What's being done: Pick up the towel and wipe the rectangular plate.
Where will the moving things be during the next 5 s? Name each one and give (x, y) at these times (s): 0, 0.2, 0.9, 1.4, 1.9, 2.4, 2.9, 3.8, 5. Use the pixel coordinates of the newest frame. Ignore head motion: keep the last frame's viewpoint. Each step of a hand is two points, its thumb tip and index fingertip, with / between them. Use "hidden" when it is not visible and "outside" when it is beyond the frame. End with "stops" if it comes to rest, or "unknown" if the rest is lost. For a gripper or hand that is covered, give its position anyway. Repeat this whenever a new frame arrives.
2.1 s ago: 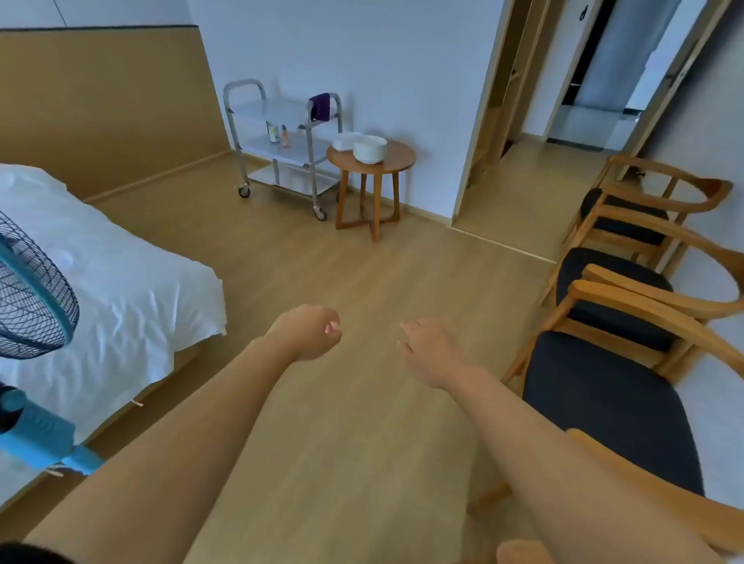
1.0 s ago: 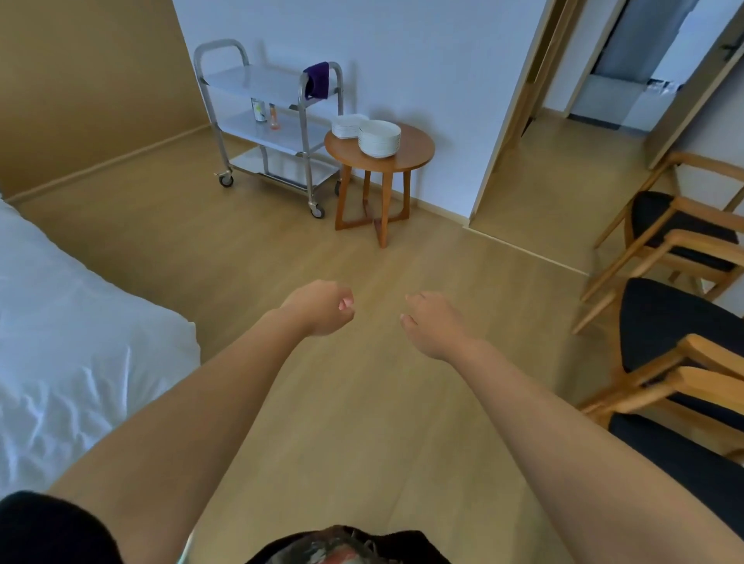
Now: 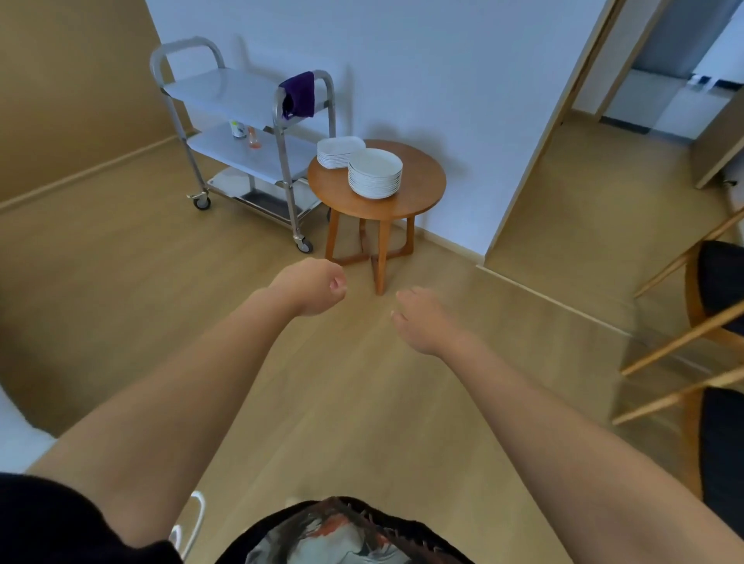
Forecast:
purple towel: (298, 94) (298, 94) (298, 94) (298, 94) (298, 94) (298, 94) (304, 91) (341, 111) (352, 140)
left hand: (343, 283)/(342, 287) (342, 250)/(339, 257) (318, 153)/(317, 160) (315, 111)/(313, 118) (309, 91)/(310, 97) (282, 72)/(283, 79) (288, 78)/(289, 80) (342, 76)/(348, 75) (326, 143)/(322, 145)
right hand: (395, 306)/(401, 303) (393, 269)/(398, 266) (355, 166)/(360, 169) (340, 120)/(343, 122) (325, 97)/(328, 95) (290, 88)/(295, 88) (294, 84)/(293, 88) (352, 86)/(344, 101) (350, 118)/(351, 121)

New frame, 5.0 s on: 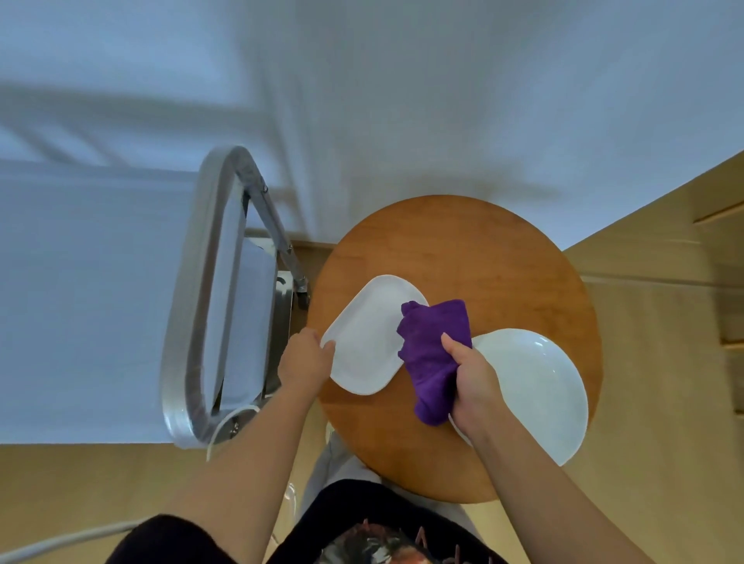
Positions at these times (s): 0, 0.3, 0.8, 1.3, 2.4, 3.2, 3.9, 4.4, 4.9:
purple towel: (432, 355) (429, 347) (430, 353) (440, 354) (481, 372) (546, 296) (493, 342) (486, 268) (475, 385)
white rectangular plate: (372, 334) (372, 332) (371, 330) (378, 329) (677, 407) (554, 436) (495, 413) (521, 446) (478, 346)
left hand: (331, 337)/(320, 338) (326, 341)/(319, 344) (323, 335)/(317, 329) (330, 314)/(337, 319) (405, 289)/(455, 304) (410, 297)/(428, 360) (431, 291)/(458, 294) (423, 267)/(477, 301) (356, 235)/(351, 249)
right hand: (432, 335)/(432, 333) (428, 325)/(429, 323) (430, 329)/(431, 327) (458, 323)/(440, 323) (456, 413)/(440, 307) (560, 289)/(608, 261) (519, 345)/(576, 239) (512, 332)/(506, 226) (416, 503)/(431, 408)

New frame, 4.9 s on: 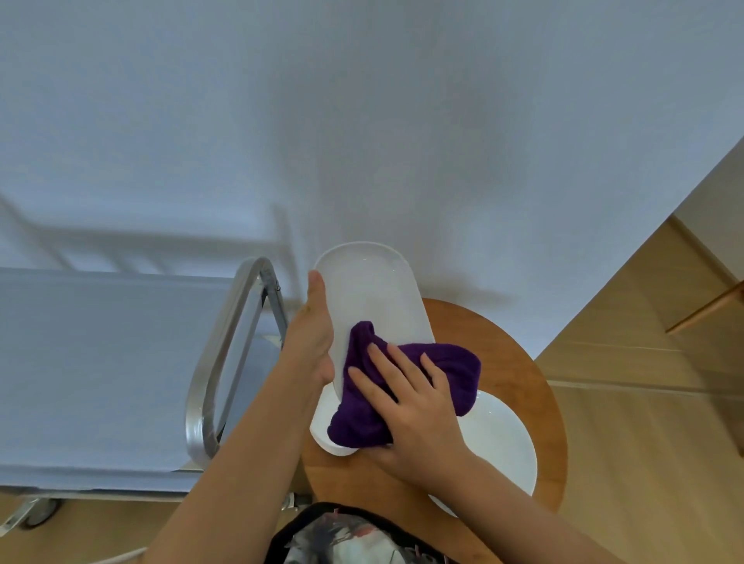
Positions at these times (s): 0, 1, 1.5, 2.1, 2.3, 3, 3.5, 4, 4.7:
purple towel: (398, 381) (472, 387) (375, 277) (393, 319) (408, 336) (474, 326) (409, 296) (482, 296) (447, 396)
white rectangular plate: (374, 323) (395, 327) (405, 379) (388, 396) (380, 377) (402, 322) (395, 288) (431, 279) (424, 328)
left hand: (310, 263)/(318, 292) (347, 310)/(356, 303) (379, 349)/(394, 317) (366, 359)/(382, 321) (350, 336)/(371, 306) (344, 266)/(390, 284) (350, 272)/(394, 278) (460, 342)/(460, 287) (367, 337)/(372, 332)
right hand: (345, 436)/(356, 372) (467, 315)/(450, 306) (360, 293)/(358, 268) (375, 306)/(374, 286) (394, 320)/(397, 287) (461, 296)/(477, 265) (395, 306)/(405, 281) (451, 283)/(423, 282) (443, 336)/(456, 327)

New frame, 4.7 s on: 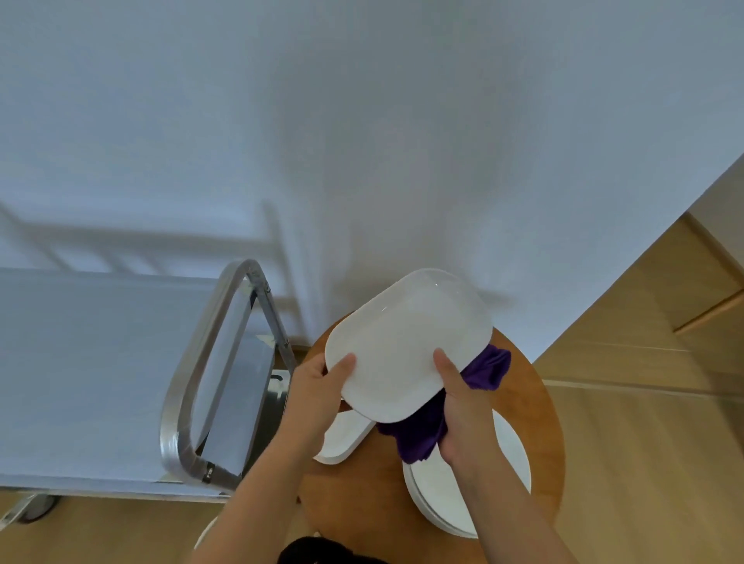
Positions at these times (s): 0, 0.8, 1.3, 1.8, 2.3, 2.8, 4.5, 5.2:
purple towel: (432, 416) (411, 368) (413, 376) (401, 373) (403, 392) (403, 402) (360, 313) (407, 321)
white rectangular plate: (408, 344) (360, 326) (371, 335) stops
white rectangular plate: (345, 433) (345, 433) (345, 433) (345, 433) (345, 433) (340, 407) (384, 293) (346, 303)
left hand: (349, 350)/(354, 345) (330, 321)/(329, 322) (342, 327)/(339, 329) (313, 360)/(310, 363) (296, 411)/(297, 418) (288, 408)/(287, 414) (280, 269)/(306, 279) (284, 236)/(307, 254)
right hand: (429, 351)/(445, 340) (419, 342)/(426, 352) (420, 357)/(422, 362) (410, 350)/(409, 355) (405, 364)/(408, 367) (403, 372)/(404, 377) (272, 352)/(290, 287) (418, 366)/(390, 337)

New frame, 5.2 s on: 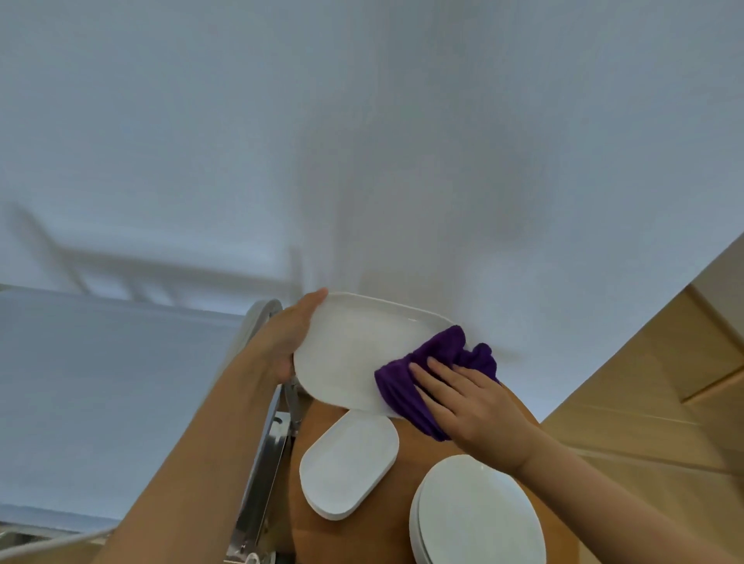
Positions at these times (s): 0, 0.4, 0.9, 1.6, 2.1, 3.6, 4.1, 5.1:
purple towel: (430, 374) (381, 363) (469, 290) (381, 388) (479, 384) (436, 383) (498, 388) (445, 416)
white rectangular plate: (374, 352) (357, 306) (404, 376) (384, 338) (417, 309) (392, 387) (425, 395) (427, 330)
left hand: (325, 286)/(342, 304) (312, 293)/(358, 307) (371, 322)/(407, 342) (350, 298)/(386, 327) (343, 302)/(328, 311) (375, 358)/(396, 325) (385, 319)/(412, 343) (462, 383)/(466, 341)
right hand: (438, 420)/(414, 389) (373, 420)/(352, 372) (446, 280)/(451, 271) (351, 433)/(353, 375) (456, 351)/(469, 318) (426, 340)/(431, 311) (466, 349)/(463, 327) (433, 339)/(426, 341)

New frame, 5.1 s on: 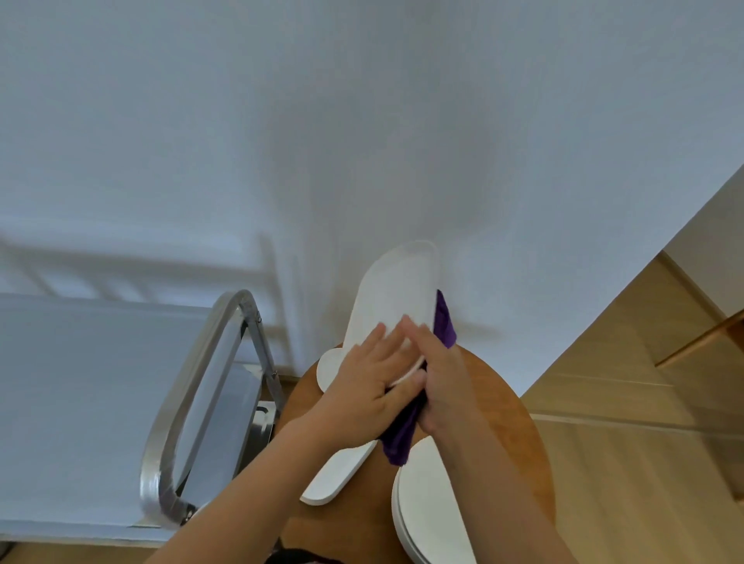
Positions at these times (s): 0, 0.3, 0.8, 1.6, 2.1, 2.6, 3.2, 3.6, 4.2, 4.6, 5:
purple towel: (413, 401) (403, 414) (390, 418) (399, 421) (390, 409) (395, 425) (410, 444) (407, 448) (397, 457) (388, 457) (391, 461)
white rectangular plate: (393, 314) (399, 326) (346, 344) (359, 369) stops
white rectangular plate: (337, 467) (337, 467) (337, 467) (337, 467) (337, 467) (337, 467) (331, 448) stops
left hand: (426, 367)/(431, 324) (361, 354)/(353, 356) (305, 345)/(308, 352) (325, 360)/(319, 363) (325, 396)/(316, 408) (311, 413)/(307, 422) (312, 412)/(309, 415) (303, 411)/(298, 419) (283, 454)/(277, 459) (279, 458)/(276, 457) (287, 455)/(275, 452)
right hand: (397, 324)/(392, 326) (417, 352)/(420, 345) (404, 379)/(408, 386) (418, 388)/(418, 396) (404, 380)/(408, 381) (407, 392)/(411, 393) (420, 409)/(424, 411) (415, 412)/(422, 414) (402, 419)/(409, 418) (393, 419)/(400, 418) (395, 422)/(404, 421)

